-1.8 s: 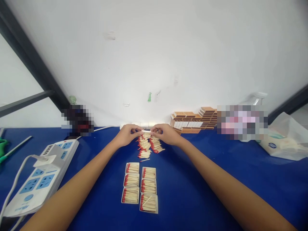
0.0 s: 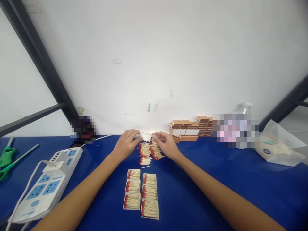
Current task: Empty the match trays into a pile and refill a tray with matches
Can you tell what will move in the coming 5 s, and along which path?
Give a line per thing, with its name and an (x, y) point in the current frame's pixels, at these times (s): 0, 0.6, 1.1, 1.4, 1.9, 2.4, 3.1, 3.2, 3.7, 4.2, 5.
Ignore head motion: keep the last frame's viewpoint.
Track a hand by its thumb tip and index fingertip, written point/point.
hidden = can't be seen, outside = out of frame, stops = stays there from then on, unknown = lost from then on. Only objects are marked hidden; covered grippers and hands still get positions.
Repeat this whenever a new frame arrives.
white match tray: (145, 136) (125, 133) (124, 134) (126, 134) (127, 136) stops
white match tray: (150, 179) (150, 179) (150, 179) (150, 179) (150, 179) (151, 174) (151, 151) (151, 151) (143, 137) (140, 126) (154, 145)
white match tray: (150, 192) (150, 192) (150, 192) (150, 192) (150, 192) (153, 185) (150, 161) (150, 160) (142, 145) (139, 133) (133, 146)
white match tray: (150, 209) (150, 209) (150, 209) (150, 209) (150, 209) (153, 199) (149, 172) (148, 171) (141, 154) (139, 141) (132, 155)
left hand: (138, 139)/(141, 139) (128, 134)/(128, 135) (125, 133)/(126, 134) (128, 135)/(128, 133) (143, 152)/(140, 153) (142, 152)/(141, 152) (145, 148)/(155, 154) (144, 147)/(154, 152) (139, 132)/(152, 141) (136, 123)/(147, 130) (131, 138)/(143, 143)
right hand: (153, 136)/(153, 137) (164, 146)/(162, 147) (164, 147)/(162, 148) (164, 147)/(162, 149) (151, 225)/(145, 166) (152, 213)/(143, 162) (148, 181)/(147, 136) (147, 180)/(146, 137) (156, 155)/(160, 130) (162, 146)/(161, 139) (164, 143)/(164, 145)

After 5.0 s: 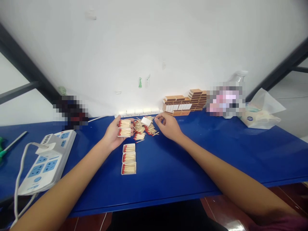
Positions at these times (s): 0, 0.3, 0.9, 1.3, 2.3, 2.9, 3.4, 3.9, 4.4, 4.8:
white match tray: (146, 121) (146, 121) (159, 117) (161, 124) (157, 128) stops
white match tray: (125, 124) (122, 124) (122, 124) (123, 125) (137, 136) (120, 131) stops
white match tray: (124, 132) (122, 133) (122, 133) (123, 133) (134, 146) (140, 140) (141, 142) (140, 141) (139, 135) (140, 143)
left hand: (122, 116)/(134, 120) (119, 116)/(131, 121) (118, 117)/(130, 121) (119, 117)/(131, 121) (131, 123)/(146, 134) (110, 114)/(126, 119) stops
right hand: (155, 119)/(156, 120) (145, 125)/(147, 120) (161, 116)/(161, 116) (159, 119)/(164, 125) (140, 141)/(134, 133) (141, 145)/(139, 138) (143, 147)/(139, 140) (142, 147)/(139, 141) (142, 132)/(139, 125) (140, 142)/(137, 138)

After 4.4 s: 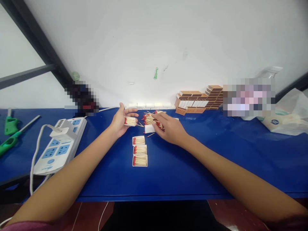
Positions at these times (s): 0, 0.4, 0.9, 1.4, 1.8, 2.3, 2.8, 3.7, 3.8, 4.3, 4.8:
white match tray: (176, 119) (176, 119) (176, 119) (176, 119) (176, 119) (176, 119) (176, 119) (176, 119) (176, 119) (172, 122) (160, 101)
white match tray: (130, 121) (131, 122) (131, 122) (131, 122) (131, 122) (131, 123) (133, 123) (132, 123) (132, 124) (124, 117) (128, 120)
white match tray: (150, 128) (151, 136) (152, 138) (160, 125) (165, 132) (164, 125) (165, 126) (181, 113) (183, 119) (181, 121) (171, 101)
left hand: (121, 103)/(137, 110) (122, 103)/(138, 111) (123, 103)/(138, 110) (123, 103)/(138, 112) (123, 103)/(138, 111) (124, 103)/(138, 111) (125, 103)/(140, 113) (126, 103)/(139, 113) (126, 103)/(140, 113) (115, 100)/(130, 106) (121, 101)/(134, 110)
right hand: (155, 124)/(151, 117) (153, 135)/(149, 131) (153, 141)/(155, 143) (162, 127)/(164, 128) (168, 132)/(171, 134) (164, 120)/(163, 122) (165, 131)/(162, 124) (185, 115)/(184, 116) (186, 120)/(186, 120) (177, 124)/(176, 126) (170, 104)/(165, 105)

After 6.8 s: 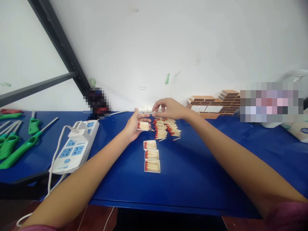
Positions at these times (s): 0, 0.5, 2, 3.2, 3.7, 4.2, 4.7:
white match tray: (143, 126) (152, 116) (163, 114) (147, 115) (151, 108) stops
left hand: (137, 108)/(150, 115) (142, 105)/(150, 115) (153, 115)/(154, 120) (146, 108)/(144, 121) (141, 107)/(143, 116) stops
right hand: (154, 115)/(154, 113) (152, 122)/(153, 118) (161, 114)/(163, 116) (148, 119)/(149, 117) (157, 109)/(156, 110) (156, 108)/(155, 109) (154, 109)/(154, 110)

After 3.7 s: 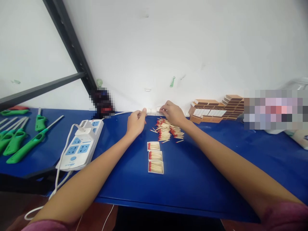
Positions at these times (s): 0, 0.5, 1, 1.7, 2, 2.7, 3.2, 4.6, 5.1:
white match tray: (155, 155) (155, 155) (155, 155) (155, 155) (155, 155) (156, 156) (159, 151) (147, 114) (156, 120)
white match tray: (155, 167) (155, 167) (155, 167) (155, 167) (155, 167) (157, 168) (159, 162) (148, 121) (155, 128)
left hand: (146, 108)/(147, 117) (147, 109)/(148, 118) (147, 109)/(148, 119) (147, 107)/(147, 118) (147, 108)/(148, 118) (146, 107)/(147, 117) (151, 110)/(150, 119) (142, 109)/(154, 116) (154, 114)/(166, 122)
right hand: (161, 111)/(160, 112) (160, 110)/(159, 111) (158, 111)/(158, 112) (152, 178)/(149, 149) (157, 153)/(157, 154) (157, 163)/(160, 157) (162, 156)/(163, 151) (183, 119)/(181, 117) (175, 123)/(172, 121)

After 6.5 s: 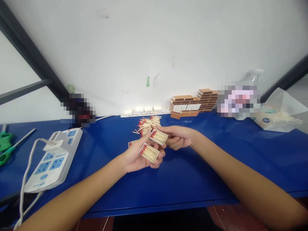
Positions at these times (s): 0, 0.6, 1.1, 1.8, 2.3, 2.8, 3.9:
white match tray: (158, 137) (157, 135) (167, 117) (159, 120) (172, 128) hidden hidden
white match tray: (149, 153) (150, 152) (151, 153) (151, 152) (151, 151) (148, 147) (150, 135)
left hand: (151, 128)/(163, 148) (150, 128)/(161, 145) (151, 130)/(164, 149) (151, 130)/(163, 148) (150, 129)/(162, 145) (144, 122)/(154, 133) (137, 117)/(144, 126)
right hand: (156, 126)/(160, 145) (155, 127)/(162, 145) (166, 111)/(167, 123) (155, 123)/(162, 124) (167, 121)/(174, 135) (155, 141)/(160, 159) (149, 126)/(152, 143)

